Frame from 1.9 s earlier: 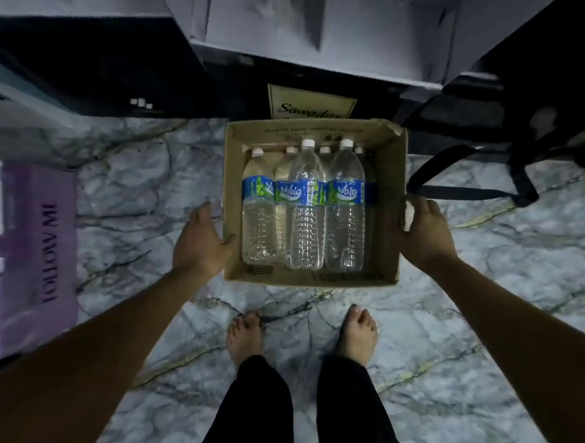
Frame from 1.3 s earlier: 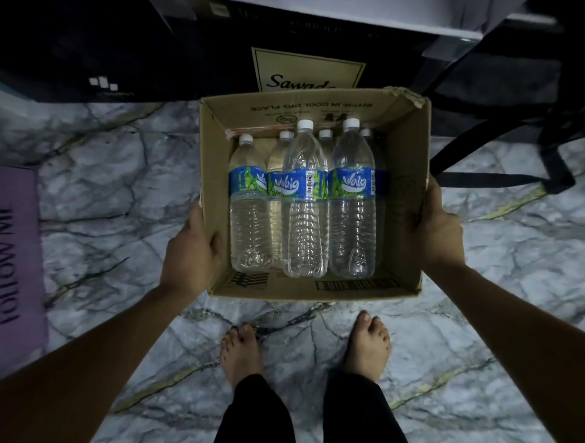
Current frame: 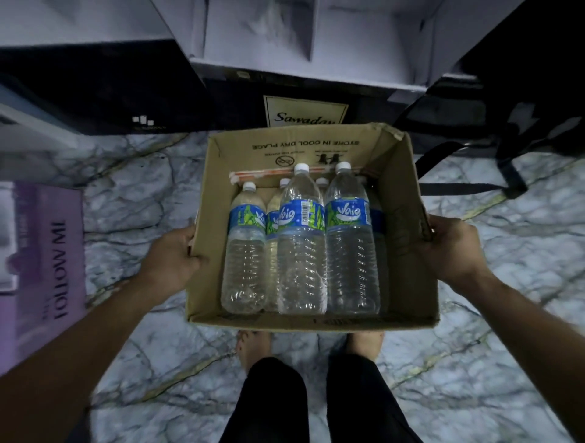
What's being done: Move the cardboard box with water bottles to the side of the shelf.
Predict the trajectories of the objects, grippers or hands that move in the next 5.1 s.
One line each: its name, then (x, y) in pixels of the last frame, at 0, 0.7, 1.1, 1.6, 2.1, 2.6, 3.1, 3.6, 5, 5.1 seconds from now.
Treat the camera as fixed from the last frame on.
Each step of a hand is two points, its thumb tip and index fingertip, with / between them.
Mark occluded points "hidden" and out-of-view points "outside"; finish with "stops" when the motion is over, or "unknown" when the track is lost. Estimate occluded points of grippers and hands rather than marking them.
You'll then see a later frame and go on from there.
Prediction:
open cardboard box: (311, 228) hidden hidden hidden hidden hidden outside (181, 406) (190, 405) (190, 405)

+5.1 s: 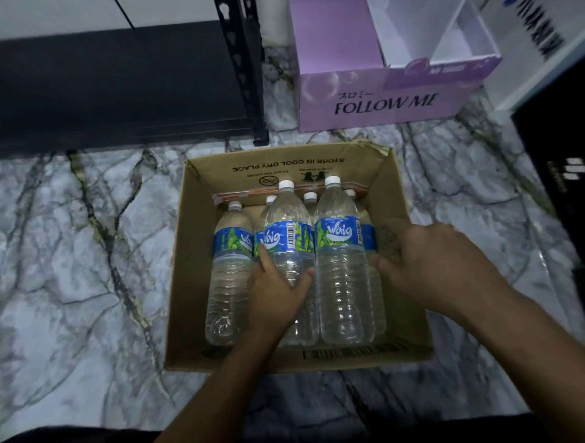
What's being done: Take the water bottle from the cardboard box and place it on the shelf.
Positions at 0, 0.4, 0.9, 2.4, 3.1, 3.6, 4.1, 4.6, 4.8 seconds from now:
clear water bottle with blue label: (290, 264) (292, 263) (292, 264) (246, 281) hidden hidden hidden hidden hidden
left hand: (314, 266)/(258, 240) (322, 267)/(262, 238) (324, 279)/(265, 222) (255, 282)/(256, 245) unknown
right hand: (367, 252)/(378, 224) (366, 258)/(372, 225) (350, 286)/(354, 265) (325, 276)/(349, 231) unknown

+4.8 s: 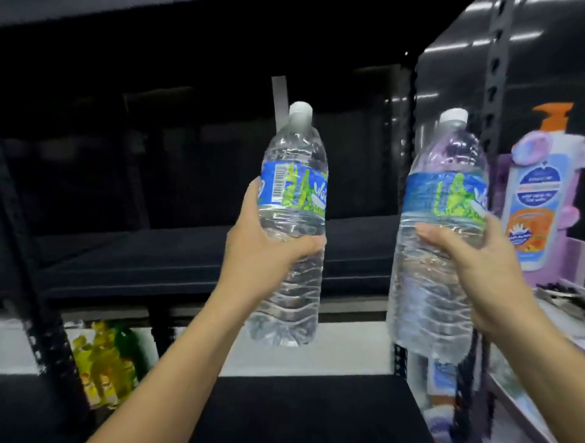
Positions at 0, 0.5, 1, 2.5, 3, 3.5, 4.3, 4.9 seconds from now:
clear water bottle with blue label: (291, 228) (237, 173) (234, 184) (244, 181) stops
clear water bottle with blue label: (441, 237) (355, 176) (349, 175) (342, 174) (339, 174) (339, 175) (327, 174) (326, 174)
left hand: (324, 244)/(285, 180) (262, 188)/(218, 142) (260, 195)/(210, 163) (343, 220)/(327, 190) (340, 218)/(327, 184) (339, 220)/(326, 189) (331, 210)/(325, 189) (329, 208)/(322, 187)
right hand: (417, 232)/(442, 211) (327, 181)/(368, 149) (324, 182)/(365, 152) (352, 204)/(350, 187) (348, 209)/(356, 195) (343, 214)/(357, 196) (332, 207)/(343, 195) (331, 205)/(341, 193)

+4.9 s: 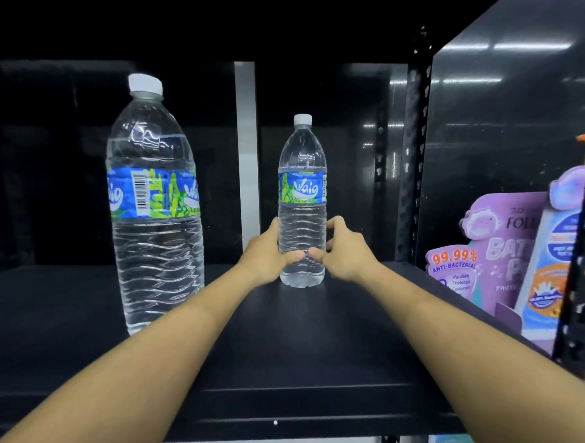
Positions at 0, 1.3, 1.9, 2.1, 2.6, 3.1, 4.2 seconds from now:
clear water bottle with blue label: (155, 208) (153, 213) (161, 210) (161, 210) (162, 212) (162, 213) (193, 216)
left hand: (304, 254)/(296, 221) (125, 266)/(80, 222) (132, 261)/(125, 234) (136, 266)/(138, 240) (137, 270)/(144, 247) (134, 280)/(141, 243) (173, 301)/(179, 254)
right hand: (308, 251)/(323, 232) (173, 269)/(202, 243) (161, 289)/(188, 241) (138, 297)/(190, 238) (129, 295)/(182, 239) (141, 294)/(160, 243) (189, 303)/(193, 256)

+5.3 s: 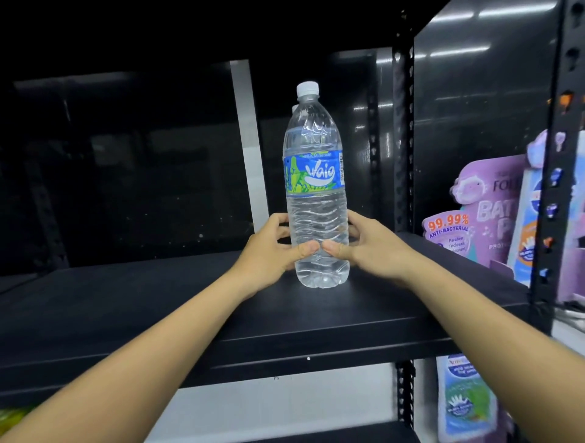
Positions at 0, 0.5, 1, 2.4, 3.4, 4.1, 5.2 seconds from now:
clear water bottle with blue label: (315, 188) (314, 187) (313, 186) (317, 200) (317, 200) hidden hidden
left hand: (317, 244)/(301, 220) (319, 241)/(304, 214) (317, 238)/(303, 217) (323, 304)/(303, 270) unknown
right hand: (320, 246)/(317, 217) (322, 242)/(323, 225) (321, 241)/(333, 229) (346, 280)/(360, 262) unknown

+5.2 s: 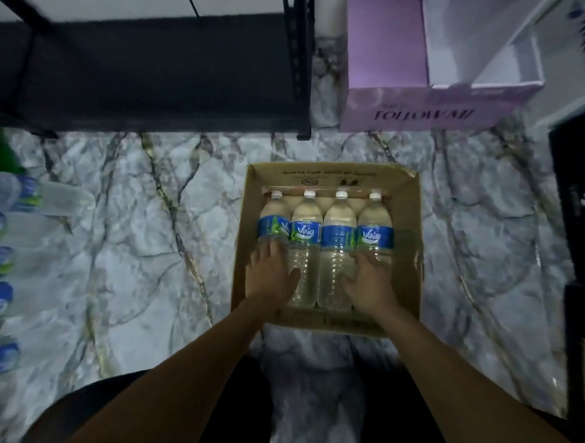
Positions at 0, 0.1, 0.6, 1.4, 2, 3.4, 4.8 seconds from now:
clear water bottle with blue label: (272, 241) (272, 241) (272, 241) (273, 249) (273, 251) outside hidden
left hand: (301, 269)/(278, 239) (302, 262)/(273, 235) (299, 261)/(270, 234) (293, 266)/(263, 219) (295, 279)/(263, 221) (19, 226)/outside unknown
right hand: (337, 277)/(347, 253) (335, 267)/(349, 244) (323, 248)/(352, 225) (318, 245)/(353, 217) (321, 246)/(354, 213) outside unknown

